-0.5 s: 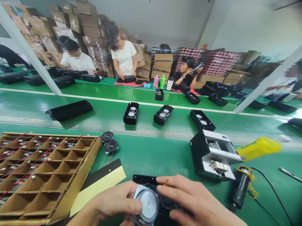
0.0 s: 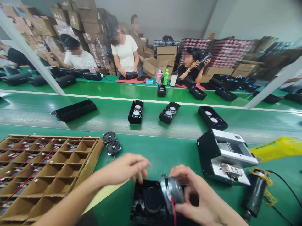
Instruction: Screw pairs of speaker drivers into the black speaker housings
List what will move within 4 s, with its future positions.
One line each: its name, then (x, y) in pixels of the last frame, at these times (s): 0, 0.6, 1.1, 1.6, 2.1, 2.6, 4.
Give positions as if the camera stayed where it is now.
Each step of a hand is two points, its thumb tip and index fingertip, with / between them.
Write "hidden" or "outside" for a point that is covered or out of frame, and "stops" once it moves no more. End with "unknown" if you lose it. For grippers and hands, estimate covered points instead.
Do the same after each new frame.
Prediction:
round speaker driver with red wire: (172, 192) (191, 199) (178, 205) (184, 206) (177, 205) stops
round speaker driver with red wire: (114, 148) (116, 151) (120, 150) (141, 200) (155, 201) (156, 201) (158, 202)
left hand: (145, 162)/(149, 171) (112, 150)/(117, 150) (126, 156)/(121, 149) (130, 191)/(140, 180) (153, 209)/(156, 194) (148, 210)/(155, 197) (155, 204)/(158, 196)
right hand: (176, 206)/(172, 182) (195, 205)/(185, 182) (183, 216)/(177, 196) (190, 216)/(185, 193) (176, 217)/(177, 194) (176, 217)/(173, 193) (180, 213)/(174, 196)

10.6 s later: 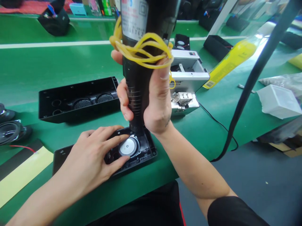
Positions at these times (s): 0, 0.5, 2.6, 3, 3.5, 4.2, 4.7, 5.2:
black speaker housing: (111, 157) (111, 156) (126, 156) (128, 153) (127, 154) (127, 153) (126, 154) (119, 157)
black electric screwdriver with yellow bands: (141, 60) hidden hidden hidden (100, 62) hidden hidden hidden
left hand: (128, 153)/(128, 138) (125, 152)/(127, 139) (121, 152)/(113, 128) (138, 155)/(120, 141) (139, 154)/(119, 143) (139, 155)/(120, 141) (137, 155)/(119, 144) (129, 149)/(121, 140)

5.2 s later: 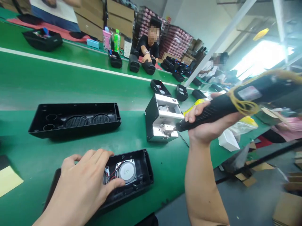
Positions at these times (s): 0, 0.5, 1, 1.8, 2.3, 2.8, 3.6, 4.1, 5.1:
black speaker housing: (106, 182) (109, 181) (106, 185) (106, 185) (106, 186) (106, 186) (108, 185) (105, 182) (112, 181)
black electric screwdriver with yellow bands: (236, 102) (227, 109) (189, 110) (117, 113) (113, 113) (95, 125) (164, 118) (233, 103) (140, 109)
left hand: (118, 173)/(111, 163) (97, 175)/(101, 152) (85, 184)/(98, 162) (93, 192)/(98, 171) (94, 194)/(98, 171) (94, 191)/(97, 172) (92, 193)/(96, 171) (88, 187)/(94, 170) (88, 190)/(76, 152)
right hand: (260, 107)/(211, 97) (255, 115)/(204, 101) unknown

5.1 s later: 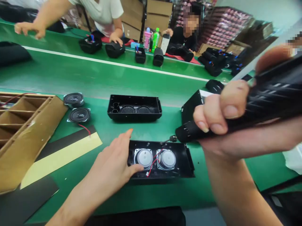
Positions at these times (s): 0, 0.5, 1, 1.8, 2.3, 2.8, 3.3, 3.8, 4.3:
black speaker housing: (156, 161) (151, 161) (150, 163) (150, 163) (152, 162) (152, 160) (157, 158) (153, 158) (152, 159)
black electric screwdriver with yellow bands: (230, 95) (159, 93) (150, 98) (138, 103) (138, 103) outside outside outside hidden
left hand: (138, 162)/(131, 132) (142, 164)/(134, 147) (142, 164)/(132, 149) (141, 163)/(134, 146) (139, 162)/(133, 146) (136, 152)/(133, 133) (166, 158)/(169, 146) (163, 162)/(170, 151) (162, 162)/(168, 151)

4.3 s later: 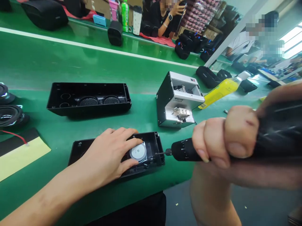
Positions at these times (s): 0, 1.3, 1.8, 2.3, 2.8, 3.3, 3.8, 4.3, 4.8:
black electric screwdriver with yellow bands: hidden (196, 174) (202, 164) outside outside (254, 109) hidden (149, 162) hidden
left hand: (133, 158)/(140, 144) (137, 159)/(139, 146) (137, 159)/(140, 146) (133, 155)/(140, 145) (131, 155)/(140, 144) (124, 149)/(139, 141) (131, 152)/(141, 145) (133, 154)/(142, 146) (134, 155)/(140, 148)

